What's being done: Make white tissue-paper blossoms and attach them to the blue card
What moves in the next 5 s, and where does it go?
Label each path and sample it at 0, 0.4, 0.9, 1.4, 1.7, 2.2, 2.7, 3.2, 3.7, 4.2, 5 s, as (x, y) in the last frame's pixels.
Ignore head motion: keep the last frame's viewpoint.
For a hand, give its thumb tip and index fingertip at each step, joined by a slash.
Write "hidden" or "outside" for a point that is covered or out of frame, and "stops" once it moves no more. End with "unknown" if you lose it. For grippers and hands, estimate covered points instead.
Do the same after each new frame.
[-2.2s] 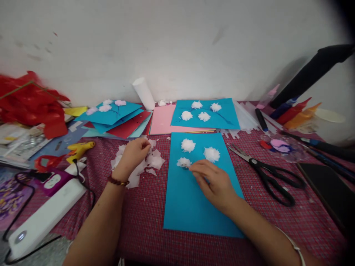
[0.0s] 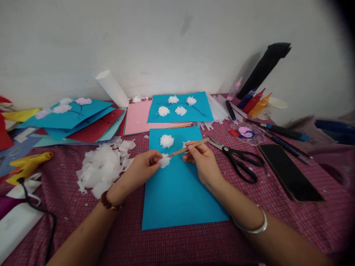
wooden craft stick: (189, 148) (186, 150) (182, 150) (189, 147) (183, 152) (180, 154) (192, 147) (186, 149) (184, 152) (183, 149) (183, 153)
small white tissue piece: (164, 162) (156, 190) (160, 181) (164, 160) (163, 160) (165, 157) hidden hidden hidden hidden hidden
small white tissue piece: hidden hidden hidden hidden hidden hidden hidden hidden (139, 148) (155, 161) (163, 160)
left hand: (161, 163)/(162, 161) (156, 184)/(155, 187) (159, 175)/(159, 179) (162, 160)/(158, 163) (163, 158)/(159, 161) (163, 156)/(161, 159) (110, 140)/(109, 142) (136, 149)/(134, 146) (139, 148)/(138, 150) (155, 160)/(157, 163) (160, 161)/(159, 160)
right hand: (188, 145)/(187, 144) (185, 148)/(183, 148) (181, 147)/(179, 147) (188, 145)/(186, 144) (181, 152)/(177, 152) (178, 154)/(173, 155) (189, 146)/(186, 145) (187, 145)/(185, 146) (182, 150)/(180, 151) (182, 148)/(179, 148) (182, 152)/(178, 151)

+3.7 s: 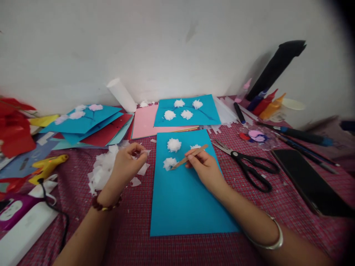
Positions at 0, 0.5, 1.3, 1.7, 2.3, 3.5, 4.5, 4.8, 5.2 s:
small white tissue piece: (145, 152) (161, 165) (169, 165) (169, 166) (172, 163) hidden hidden hidden hidden
small white tissue piece: hidden hidden hidden hidden hidden hidden (162, 176) (170, 168) (169, 167)
left hand: (146, 152)/(144, 154) (161, 165)/(163, 168) (166, 166)/(165, 165) (167, 164)/(167, 168) (170, 164)/(168, 168) (132, 146)/(135, 146) (162, 170)/(161, 172) (169, 166)/(165, 167) (169, 162)/(166, 165)
right hand: (188, 155)/(186, 155) (188, 153)/(185, 153) (188, 157)/(184, 156) (190, 159)/(186, 158) (183, 161)/(178, 161) (191, 152)/(188, 154) (187, 155)/(183, 155) (188, 153)/(184, 153) (188, 157)/(184, 157)

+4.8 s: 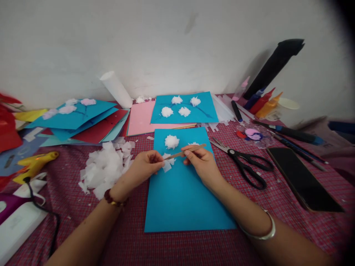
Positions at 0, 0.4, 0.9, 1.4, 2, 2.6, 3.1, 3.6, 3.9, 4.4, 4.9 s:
wooden craft stick: (185, 152) (187, 155) (185, 157) (173, 182) (193, 153) (184, 153) (193, 151) (185, 159) (179, 162) (195, 150) (192, 153)
small white tissue piece: hidden hidden hidden hidden (126, 138) (158, 161) (169, 162) (168, 162) (167, 159) hidden hidden
left hand: (166, 164)/(162, 165) (166, 160)/(162, 162) (167, 160)/(163, 162) (115, 140)/(116, 140) (128, 136)/(129, 138) (159, 160)/(158, 161) (167, 163)/(167, 164) (165, 164)/(166, 161) (165, 159)/(164, 158) (109, 135)/(108, 137) (127, 144)/(126, 146)
right hand: (185, 151)/(182, 151) (186, 155)/(181, 154) (183, 158)/(177, 158) (174, 180)/(168, 185) (191, 152)/(188, 153) (184, 152)/(180, 152) (191, 149)/(188, 149) (184, 159)/(178, 160) (179, 164)/(172, 165) (194, 147)/(191, 148) (191, 148)/(188, 150)

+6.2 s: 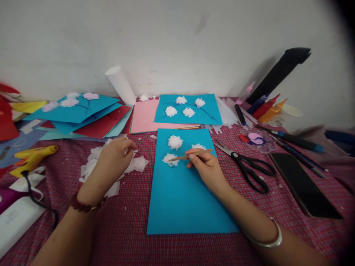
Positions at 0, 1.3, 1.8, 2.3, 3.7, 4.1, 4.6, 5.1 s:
wooden craft stick: (190, 155) (192, 155) (193, 155) (192, 154) (189, 161) (177, 180) (190, 163) (194, 155)
small white tissue piece: hidden (153, 147) (156, 148) (146, 148) (146, 148) (144, 147) (142, 147) (160, 157)
left hand: (131, 150)/(135, 151) (147, 158)/(148, 162) (153, 145)/(151, 148) (137, 147)/(134, 154) (166, 160)/(164, 164) (149, 144)/(147, 145) (140, 144)/(139, 148) (156, 156)/(152, 159)
right hand: (189, 154)/(185, 154) (192, 153)/(189, 153) (192, 153)/(188, 153) (193, 152)/(188, 152) (188, 162)/(182, 164) (177, 178)/(172, 181) (190, 164)/(183, 164) (192, 154)/(188, 155)

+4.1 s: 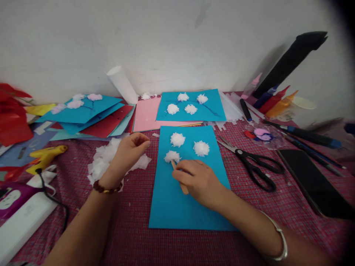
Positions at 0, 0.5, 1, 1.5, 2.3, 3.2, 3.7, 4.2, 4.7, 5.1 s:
wooden craft stick: (179, 177) (192, 161) (197, 153) (193, 151) (190, 159) (199, 155) (199, 155) (192, 157) (197, 154) (195, 154)
small white tissue piece: (146, 146) (144, 145) (161, 155) (173, 171) (176, 157) hidden hidden hidden hidden hidden
small white tissue piece: hidden hidden hidden hidden hidden hidden (139, 137) (152, 144) (164, 168) (166, 166)
left hand: (151, 143)/(150, 144) (143, 143)/(143, 147) (159, 154)/(154, 157) (170, 164)/(172, 167) (172, 155)/(172, 157) (128, 138)/(125, 142) (135, 139)/(134, 140) (155, 150)/(151, 147) (164, 164)/(167, 168) (167, 165)/(165, 170)
right hand: (179, 176)/(175, 179) (191, 162)/(184, 162) (194, 152)/(190, 152) (192, 150)/(188, 149) (190, 161)/(183, 161) (197, 154)/(192, 154) (196, 154)/(192, 155) (191, 155)/(188, 156) (195, 151)/(192, 152) (194, 152)/(191, 152)

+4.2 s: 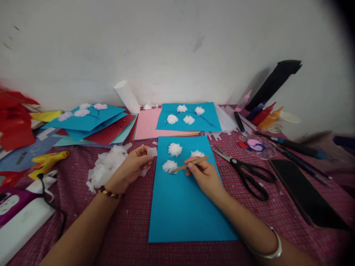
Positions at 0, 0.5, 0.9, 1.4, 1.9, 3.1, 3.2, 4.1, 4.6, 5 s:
wooden craft stick: (189, 165) (193, 161) (192, 161) (190, 160) (190, 160) (181, 174) (175, 173) (198, 162) (189, 167) (191, 166)
small white tissue piece: (152, 151) (163, 174) (165, 173) (170, 176) (168, 174) (171, 162) hidden hidden hidden hidden
small white tissue piece: hidden hidden hidden hidden hidden hidden hidden hidden (145, 152) (161, 169)
left hand: (155, 157)/(151, 155) (163, 171)/(165, 175) (166, 172)/(163, 176) (169, 175)/(173, 177) (166, 172)/(165, 175) (169, 162)/(168, 160) (156, 153)/(155, 152) (137, 153)/(134, 158) (147, 153)/(144, 154) (162, 166)/(161, 169)
right hand: (188, 163)/(185, 163) (192, 159)/(189, 160) (191, 159)/(188, 160) (191, 159)/(187, 158) (191, 158)/(187, 158) (183, 175)/(177, 176) (181, 181)/(176, 184) (195, 161)/(191, 162) (187, 166)/(184, 168) (191, 167)/(186, 167)

